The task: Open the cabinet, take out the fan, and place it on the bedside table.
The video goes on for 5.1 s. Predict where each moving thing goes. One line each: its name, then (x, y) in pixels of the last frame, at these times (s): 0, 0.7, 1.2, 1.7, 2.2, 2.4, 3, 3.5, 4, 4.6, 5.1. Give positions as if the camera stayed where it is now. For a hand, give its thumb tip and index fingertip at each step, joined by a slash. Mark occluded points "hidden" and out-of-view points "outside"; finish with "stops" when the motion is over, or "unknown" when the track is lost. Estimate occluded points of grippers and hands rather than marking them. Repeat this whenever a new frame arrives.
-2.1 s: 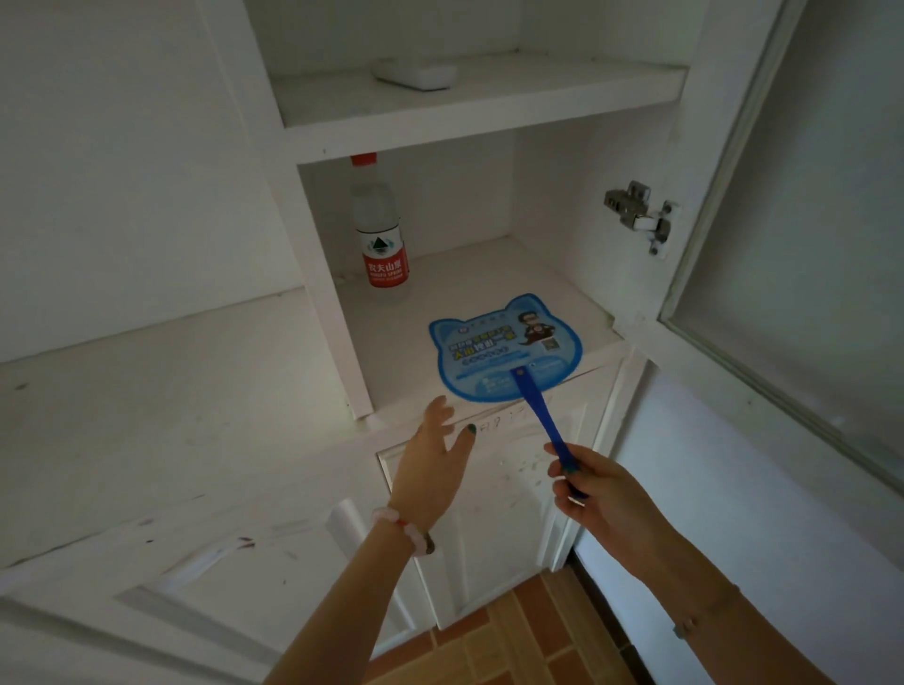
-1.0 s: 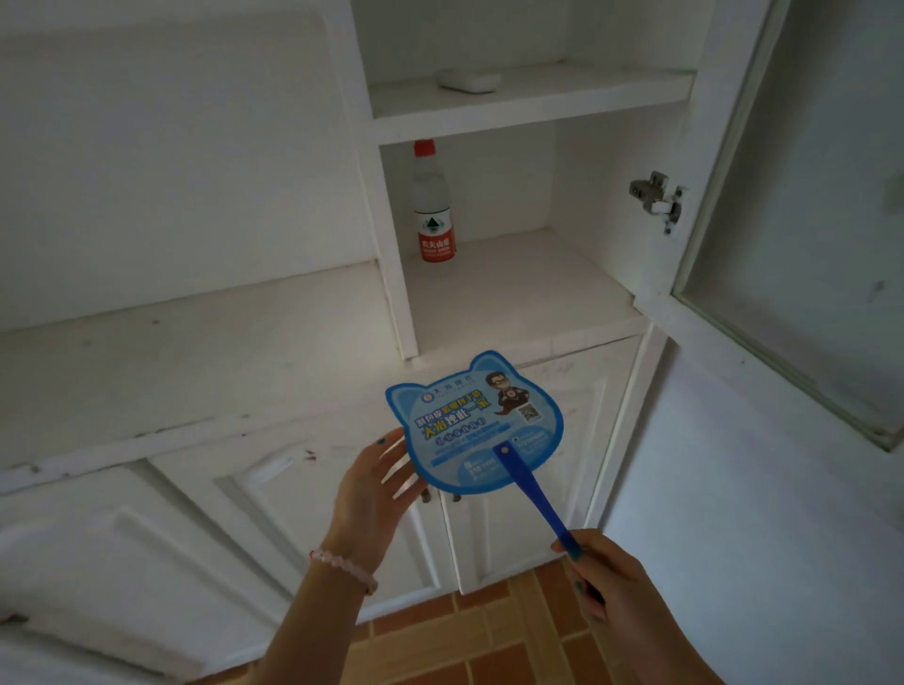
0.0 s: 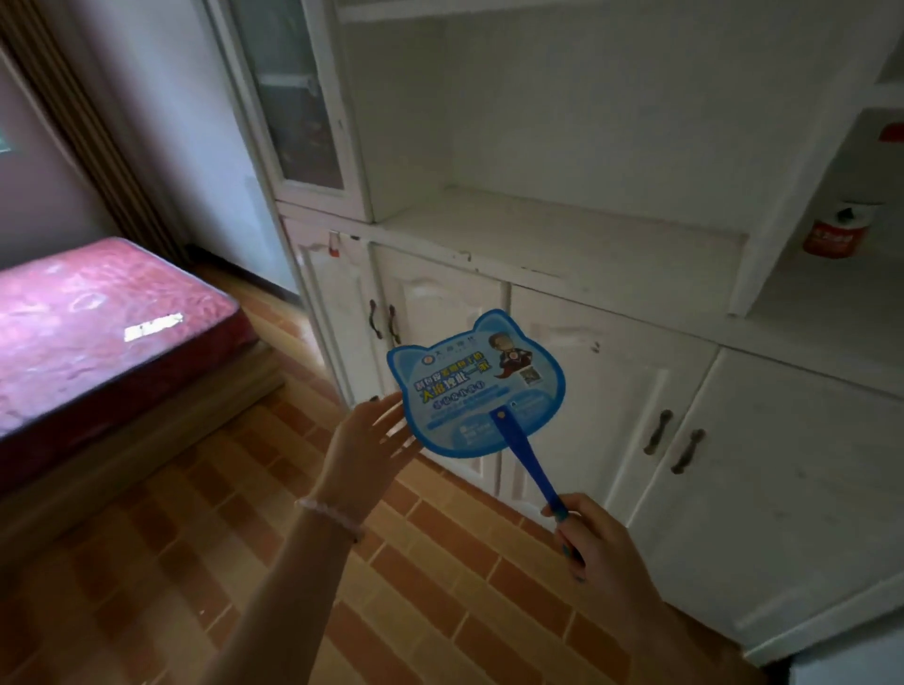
blue cat-shaped hand fan: (482, 394) outside outside outside outside outside outside outside outside outside outside
left hand: (391, 404)/(409, 401) outside outside outside outside outside outside outside outside outside outside
right hand: (554, 510)/(537, 518) (96, 541)/(69, 552) outside outside outside outside outside outside outside outside outside

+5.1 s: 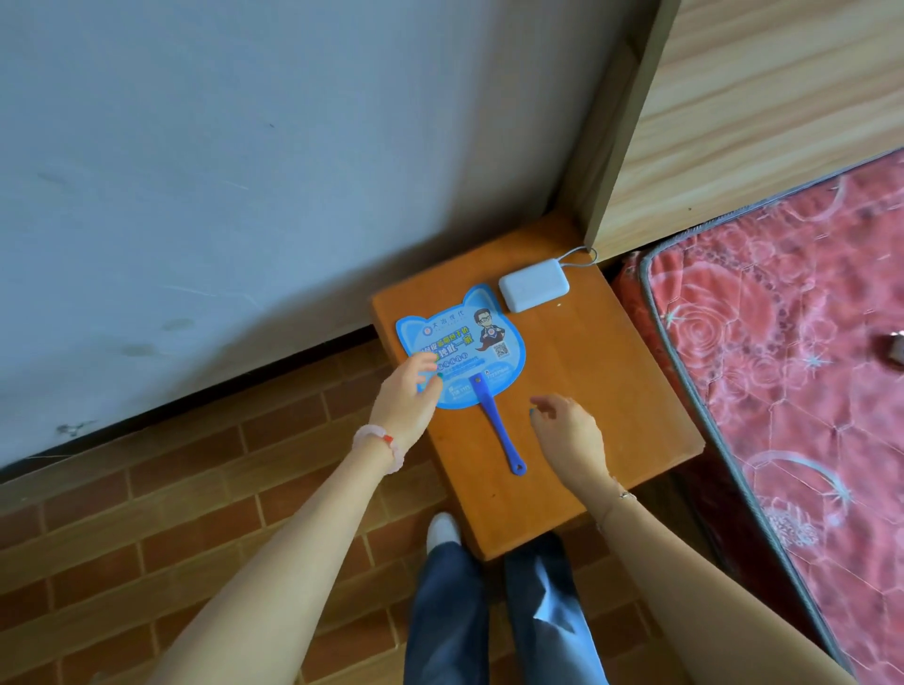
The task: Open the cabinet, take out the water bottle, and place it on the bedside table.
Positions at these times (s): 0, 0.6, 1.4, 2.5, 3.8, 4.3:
left hand: (434, 372)/(438, 357) (481, 365)/(472, 281) unknown
right hand: (539, 406)/(531, 398) (725, 354)/(714, 269) unknown

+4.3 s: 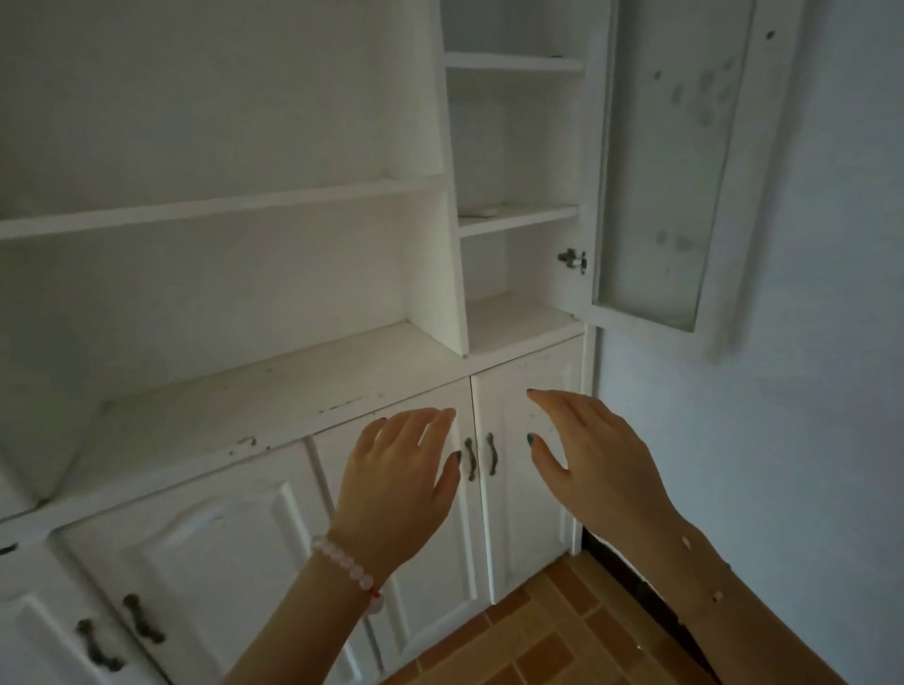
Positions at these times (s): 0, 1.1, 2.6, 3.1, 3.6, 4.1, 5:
clear water bottle with red cap: hidden (478, 256) (459, 285) (508, 284) (533, 282) (538, 302) (519, 430)
left hand: (452, 452)/(445, 423) (517, 308)/(510, 303) (498, 321)/(487, 318) (510, 301)/(500, 296) (523, 295)/(523, 285) (518, 300)/(524, 299) (509, 420)/(494, 420)
right hand: (532, 440)/(533, 399) (545, 303)/(542, 290) (453, 300)/(458, 293) (498, 309)/(502, 297) (521, 323)/(531, 308) (527, 341)/(536, 325) (533, 475)/(522, 441)

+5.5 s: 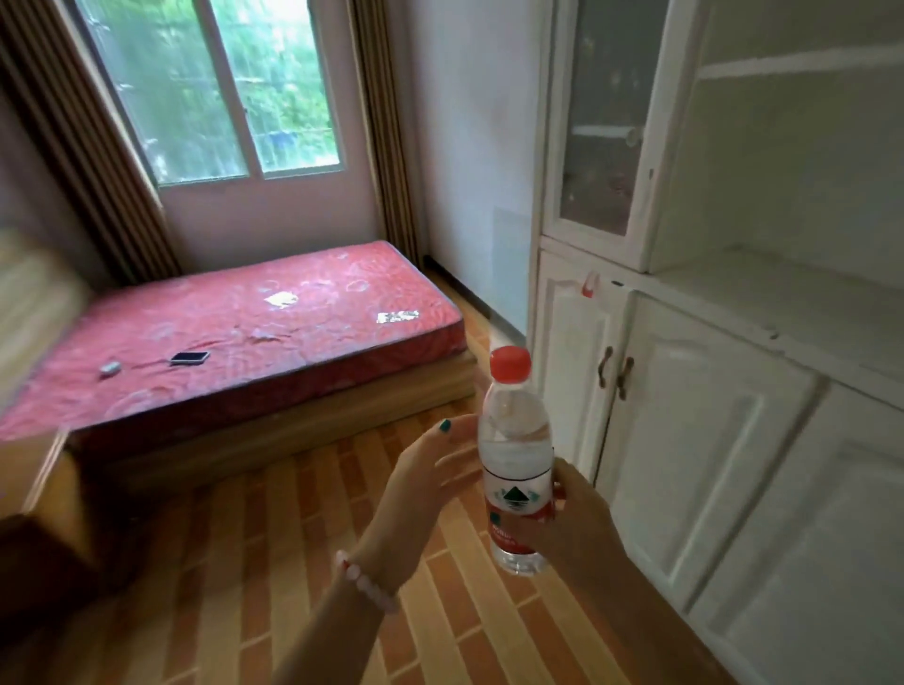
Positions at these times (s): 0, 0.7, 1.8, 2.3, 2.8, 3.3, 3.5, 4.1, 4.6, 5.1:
clear water bottle with red cap: (516, 460) (167, 431) (21, 379) outside outside outside outside outside outside outside
left hand: (479, 435)/(498, 422) (84, 422)/(131, 411) outside outside outside outside outside outside outside outside
right hand: (492, 517)/(516, 480) (155, 479)/(169, 439) (23, 403)/(22, 381) outside outside outside outside outside outside outside

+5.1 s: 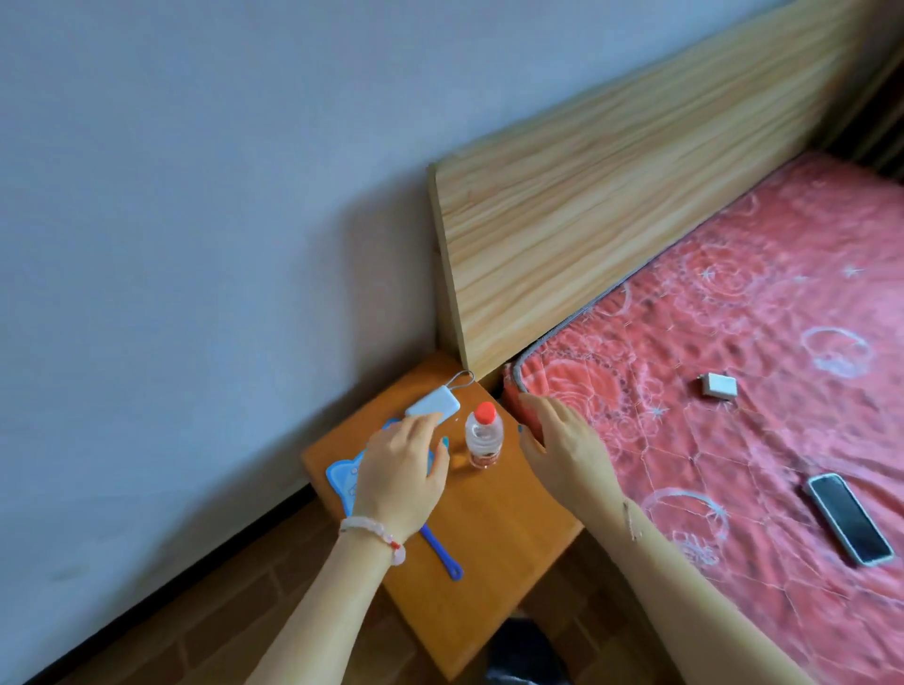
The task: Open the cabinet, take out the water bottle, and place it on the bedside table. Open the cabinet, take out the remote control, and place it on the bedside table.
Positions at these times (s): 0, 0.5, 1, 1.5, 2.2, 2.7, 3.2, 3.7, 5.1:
left hand: (445, 443)/(441, 424) (297, 578)/(324, 492) outside unknown
right hand: (526, 432)/(523, 405) (504, 599)/(529, 529) outside unknown

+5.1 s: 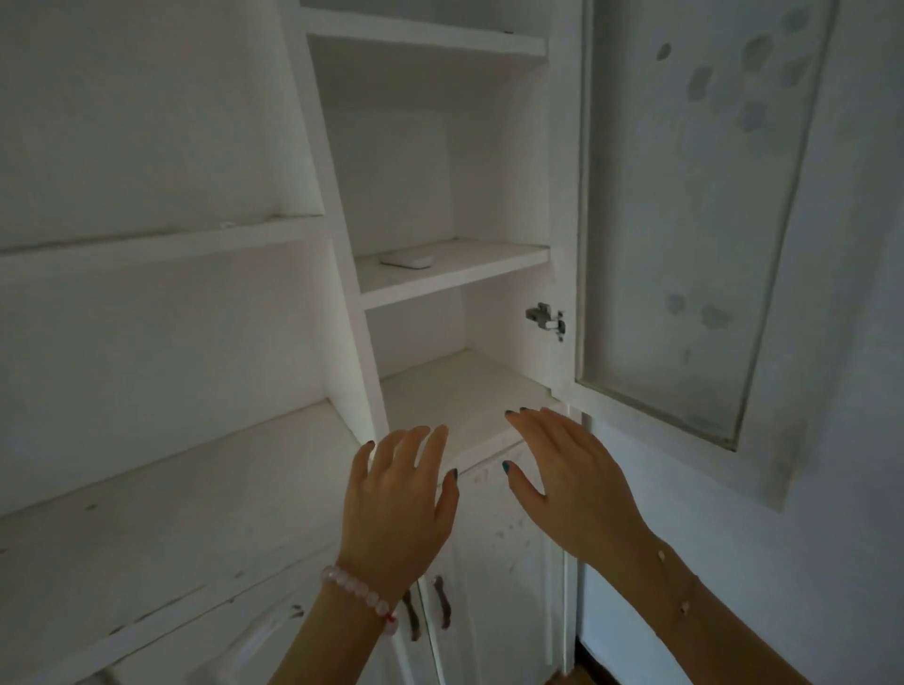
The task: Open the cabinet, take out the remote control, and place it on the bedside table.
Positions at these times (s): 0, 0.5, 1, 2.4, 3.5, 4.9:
white remote control: (405, 261) (405, 261) (406, 254) (445, 271) (478, 477) hidden
left hand: (450, 469)/(439, 441) (454, 368)/(440, 351) (459, 361)/(445, 342) (438, 392)/(427, 372) (417, 466)/(436, 456) unknown
right hand: (506, 462)/(509, 420) (484, 329)/(477, 302) (418, 253)/(424, 237) (464, 285)/(470, 259) (489, 512)/(500, 461) unknown

